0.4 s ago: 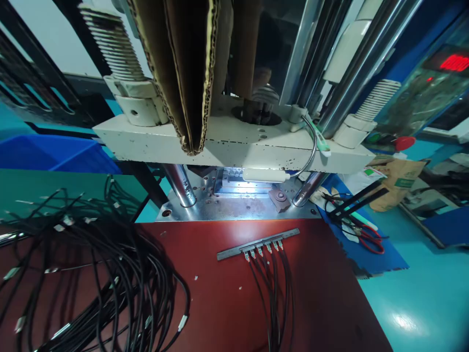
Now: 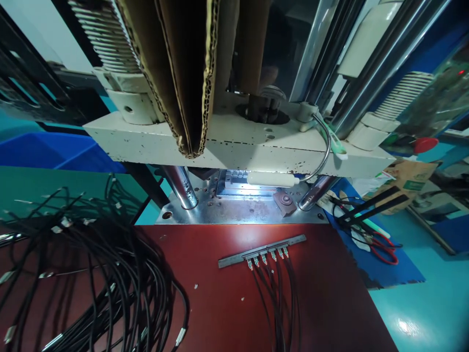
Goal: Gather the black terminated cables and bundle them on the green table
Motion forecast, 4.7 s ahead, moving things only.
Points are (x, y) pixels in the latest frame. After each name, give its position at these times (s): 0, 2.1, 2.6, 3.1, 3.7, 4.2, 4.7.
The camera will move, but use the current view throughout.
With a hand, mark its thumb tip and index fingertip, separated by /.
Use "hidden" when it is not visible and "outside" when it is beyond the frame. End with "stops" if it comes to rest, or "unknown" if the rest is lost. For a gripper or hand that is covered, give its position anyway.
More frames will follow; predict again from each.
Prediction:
bunch of black terminated cables: (103, 242) (103, 242) (103, 242) (103, 242) (103, 242) (103, 242) outside
metal fixture bar with attached cables: (262, 251) (262, 251) (262, 251) (262, 251) (274, 246) (273, 251) hidden

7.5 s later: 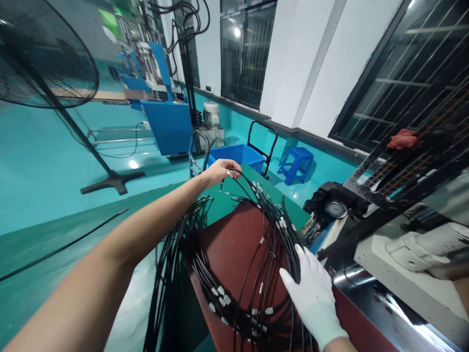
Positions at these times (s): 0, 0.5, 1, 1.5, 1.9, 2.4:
bunch of black terminated cables: (224, 196) (229, 198) (226, 208) (194, 209) (186, 221) (184, 229)
left hand: (243, 176)/(241, 173) (245, 182)/(242, 179) (246, 200)/(238, 203) (219, 196)/(217, 184) (200, 204)/(197, 206) (178, 203)/(167, 213)

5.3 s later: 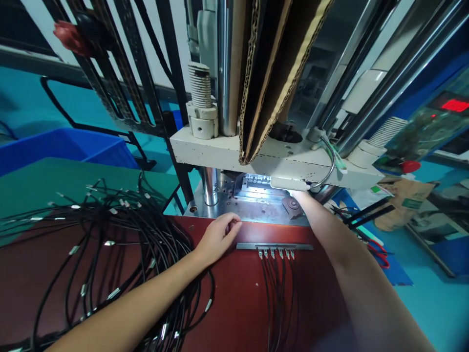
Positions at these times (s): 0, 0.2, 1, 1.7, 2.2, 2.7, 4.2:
metal fixture bar with attached cables: (275, 246) (275, 246) (275, 246) (275, 246) (275, 246) (275, 246) (271, 236)
bare metal fixture bar: hidden (259, 202) (247, 222) (257, 224) (254, 226) (250, 227) (290, 238)
white molded plastic scrap: hidden (261, 198) (286, 213) (332, 240) outside hidden hidden
left hand: (241, 224)/(242, 225) (232, 220)/(233, 206) (230, 221)/(234, 219) (230, 223)/(233, 220) unknown

